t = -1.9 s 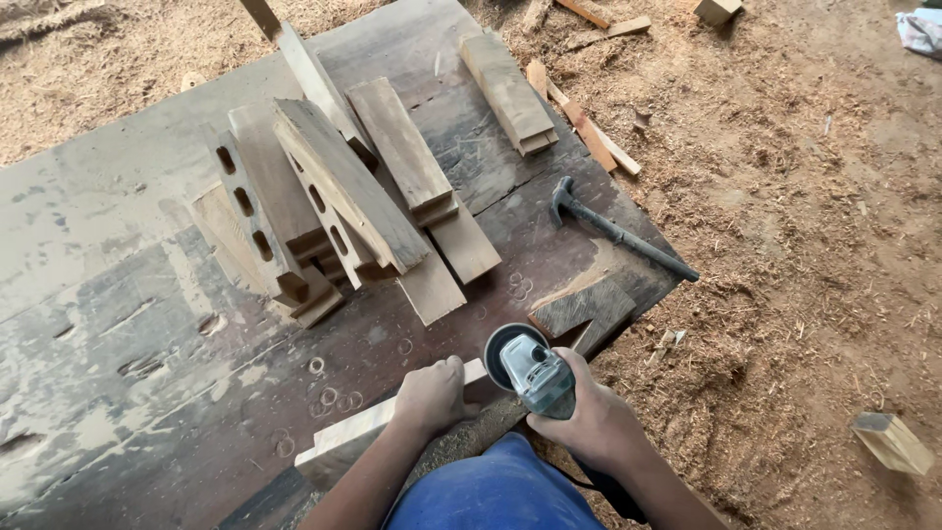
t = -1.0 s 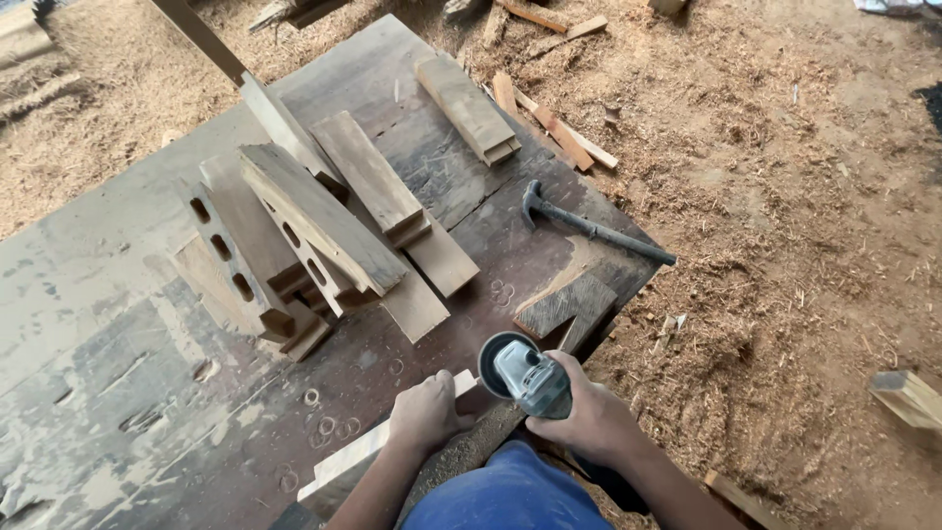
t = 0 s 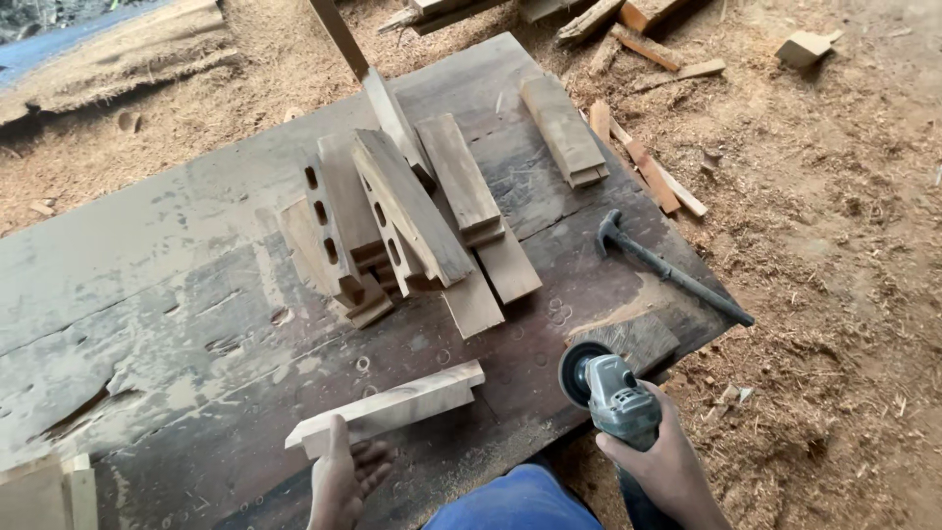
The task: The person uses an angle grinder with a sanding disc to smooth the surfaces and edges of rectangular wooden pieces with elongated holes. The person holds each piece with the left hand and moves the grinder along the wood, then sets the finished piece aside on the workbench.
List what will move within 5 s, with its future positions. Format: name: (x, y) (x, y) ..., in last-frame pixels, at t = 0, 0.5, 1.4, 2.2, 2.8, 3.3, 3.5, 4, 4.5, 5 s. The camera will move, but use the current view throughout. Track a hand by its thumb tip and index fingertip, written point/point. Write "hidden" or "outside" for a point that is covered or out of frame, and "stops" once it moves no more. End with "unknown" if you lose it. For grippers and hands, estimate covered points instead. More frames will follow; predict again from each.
angle grinder with sanding disc: (623, 408) (624, 414) (548, 403) (546, 400) (548, 400) (550, 389) (543, 390) (557, 397) (578, 413) (567, 430)
pale wooden piece with elongated holes: (387, 411) (387, 390) (410, 428) (409, 430) (410, 429) (411, 423) (410, 424) (413, 425) (427, 440) (428, 450)
left hand: (336, 420)/(367, 441) (440, 389)/(437, 363) (480, 430)/(457, 400) (480, 433)/(458, 400) (478, 432)/(458, 398) (483, 428)/(458, 398) (479, 430)/(458, 398) (481, 431)/(457, 399) (474, 440)/(474, 389) (477, 441)/(477, 390)
right hand: (598, 436)/(647, 388) (597, 440)/(645, 391) (530, 437)/(571, 369) (527, 437)/(567, 368) (531, 435)/(567, 365) (534, 428)/(576, 364) (523, 424)/(562, 356) (540, 431)/(578, 365) (561, 458)/(604, 383) (549, 470)/(587, 392)

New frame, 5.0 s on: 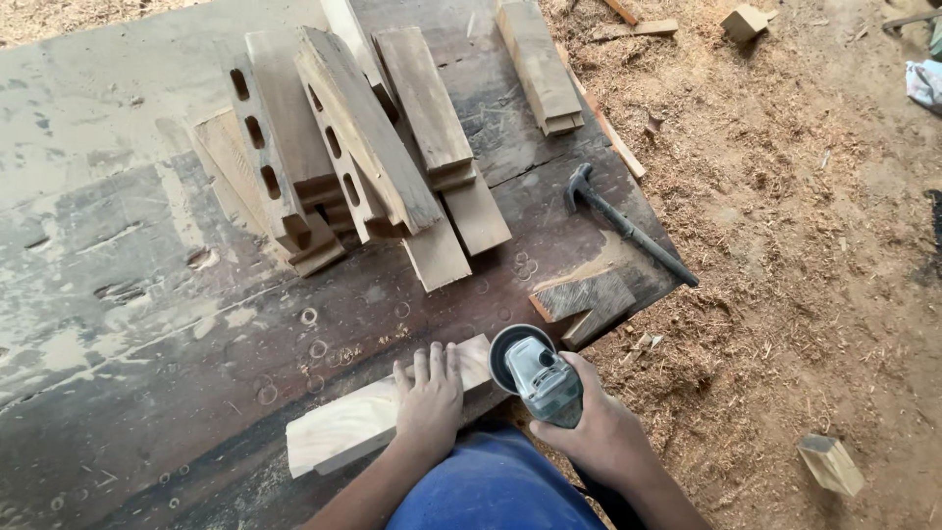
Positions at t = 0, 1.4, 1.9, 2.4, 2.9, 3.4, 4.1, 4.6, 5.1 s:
angle grinder with sanding disc: (549, 390) (565, 391) (548, 388) (571, 387) (579, 383) (564, 379) (531, 376) stops
pale wooden piece with elongated holes: (391, 406) (395, 406) (392, 406) (393, 405) (390, 402) (374, 393) (369, 399) stops
left hand: (444, 396)/(446, 344) (445, 396)/(448, 342) (446, 395)/(449, 343) (444, 396)/(449, 342) (444, 387)/(447, 338) (448, 391)/(438, 327) (437, 381)/(436, 350) stops
right hand: (532, 429)/(569, 352) (550, 432)/(587, 356) (534, 429)/(569, 352) (550, 424)/(592, 351) (561, 423)/(603, 358) (546, 419)/(589, 349) (517, 417)/(549, 338) stops

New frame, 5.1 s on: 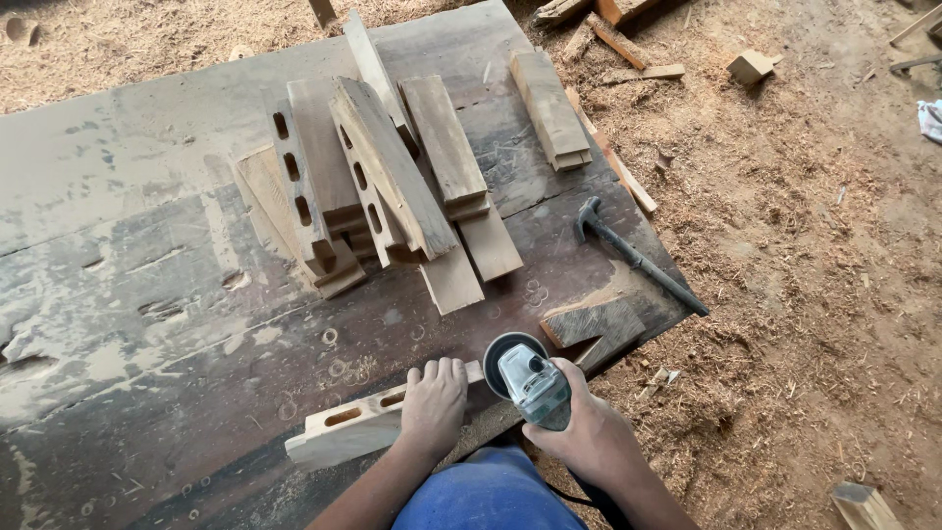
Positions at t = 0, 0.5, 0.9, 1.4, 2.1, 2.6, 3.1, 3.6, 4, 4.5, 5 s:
angle grinder with sanding disc: (540, 393) (554, 397) (543, 395) (554, 398) (578, 393) (552, 400) (546, 399) (547, 400) (558, 391) (552, 391) (559, 382)
pale wooden piece with elongated holes: (387, 415) (390, 414) (390, 417) (390, 418) (405, 438) (411, 435) (407, 435) (408, 432) (413, 431) (418, 426) (427, 424)
left hand: (455, 409)/(452, 372) (459, 414)/(453, 369) (461, 412)/(452, 366) (465, 418)/(452, 370) (444, 404)/(454, 374) (458, 412)/(452, 358) stops
right hand: (527, 434)/(561, 357) (540, 436)/(575, 362) (528, 432)/(565, 359) (541, 434)/(577, 365) (558, 423)/(604, 360) (536, 436)/(570, 363) (535, 439)/(563, 365) (540, 440)/(568, 364) (543, 429)/(576, 359) (542, 429)/(567, 359) (551, 424)/(577, 356)

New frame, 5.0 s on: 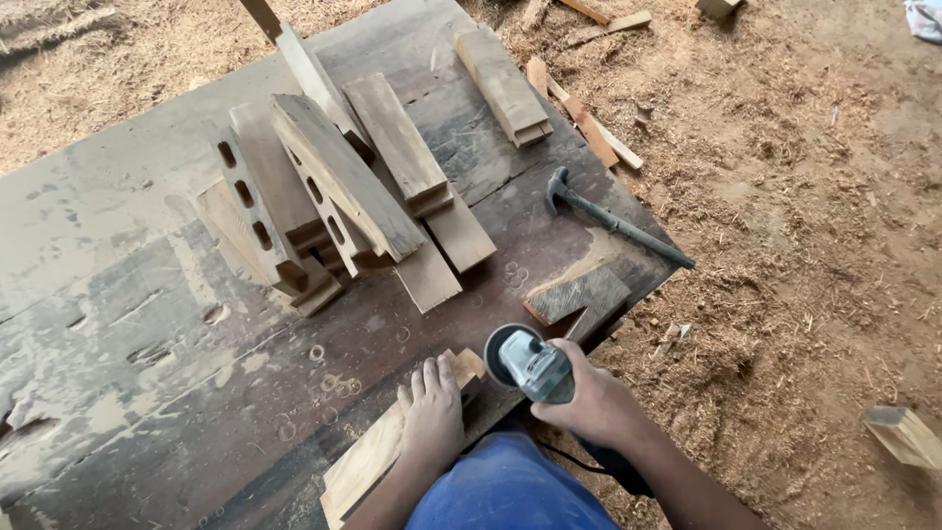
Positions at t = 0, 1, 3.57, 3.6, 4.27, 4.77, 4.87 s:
angle grinder with sanding disc: (545, 372) (549, 402) hidden hidden hidden (755, 296) (742, 306)
pale wooden piece with elongated holes: (399, 436) (406, 411) outside stops
tan wooden piece with three elongated holes: (253, 203) (253, 203) hidden hidden (292, 199) (334, 405) (376, 427)
left hand: (452, 413)/(438, 355) (459, 424)/(433, 355) outside outside (335, 246)/(286, 243) (336, 491)/(304, 450) (353, 514)/(329, 462)
right hand: (539, 417)/(562, 343) (549, 369)/(523, 395) (239, 339)/(250, 336) (239, 339)/(250, 336) (635, 281)/(601, 279) (751, 335)/(711, 326) (757, 336)/(715, 323)

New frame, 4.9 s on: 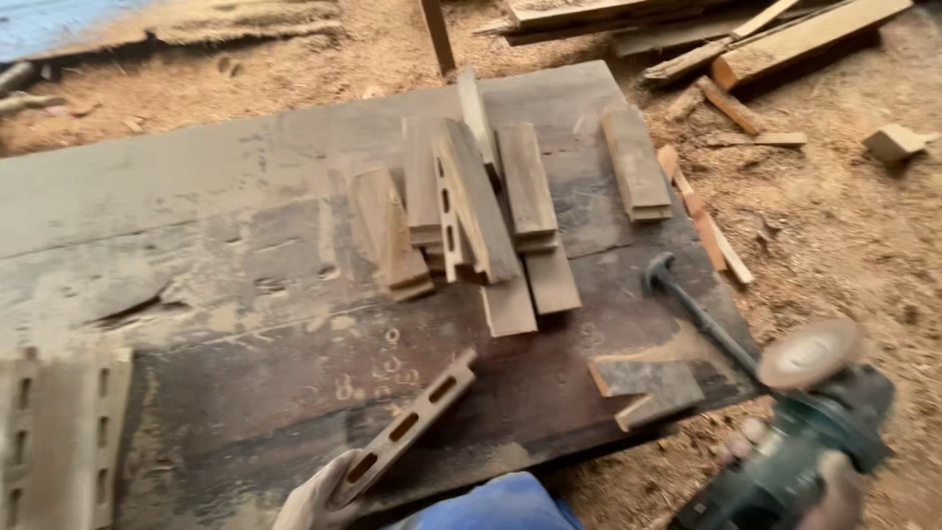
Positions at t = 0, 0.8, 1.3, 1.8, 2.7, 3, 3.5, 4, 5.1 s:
angle grinder with sanding disc: (802, 442) (651, 454) (576, 441) (450, 458) (620, 435) (562, 451) (556, 440) (498, 460) (586, 451)
tan wooden piece with three elongated holes: (406, 428) (508, 444) (484, 442) (512, 417) (505, 428) (509, 429) (516, 425) (520, 421) (507, 434)
left hand: (361, 498)/(357, 443) (454, 497)/(443, 409) (442, 473)/(434, 441) (440, 456)/(431, 413) (442, 463)/(439, 428) (442, 463)/(438, 429) (442, 462)/(435, 428) (443, 460)/(438, 428) (440, 468)/(439, 435)
right hand: (811, 477)/(769, 452) (635, 496)/(676, 421) (556, 474)/(601, 403) (434, 499)/(474, 416) (588, 462)/(647, 411) (545, 484)/(602, 425) (527, 470)/(582, 417) (477, 500)/(526, 432) (567, 482)/(628, 434)

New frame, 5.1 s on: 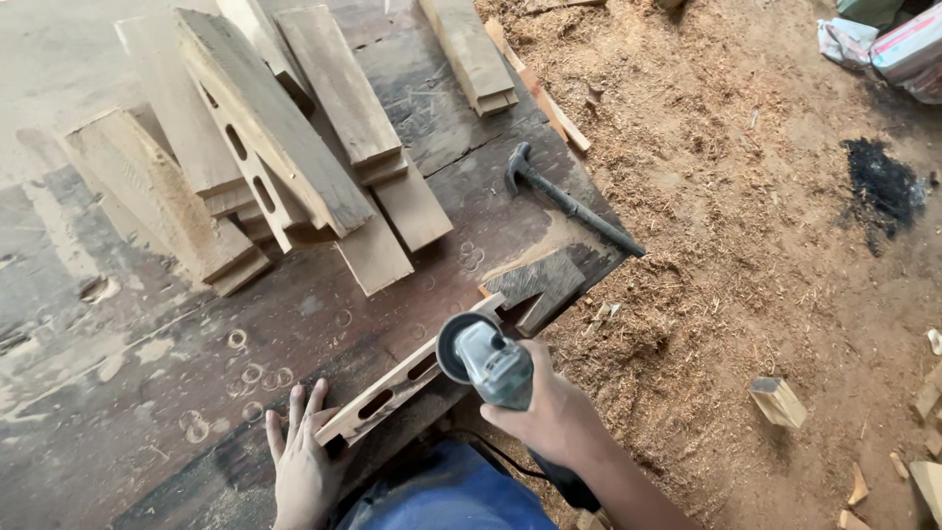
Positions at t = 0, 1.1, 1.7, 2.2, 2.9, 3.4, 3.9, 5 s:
angle grinder with sanding disc: (500, 372) (428, 416) (420, 406) (495, 367) (469, 370) (396, 429) (550, 321) (534, 365)
tan wooden piece with three elongated holes: (411, 375) (420, 361) (418, 357) (412, 364) (412, 365) (412, 360) (418, 363) (390, 373)
left hand: (348, 440)/(335, 409) (353, 431)/(336, 407) (358, 432)/(335, 402) (355, 428)/(338, 403) (344, 434)/(328, 408) (358, 430)/(333, 398) (352, 432)/(338, 404) (309, 462)/(289, 429)
right hand: (492, 412)/(533, 340) (421, 466)/(449, 377) (423, 455)/(450, 373) (489, 414)/(517, 344) (456, 415)/(492, 338) (401, 476)/(418, 388) (539, 360)/(579, 301) (511, 400)/(544, 339)

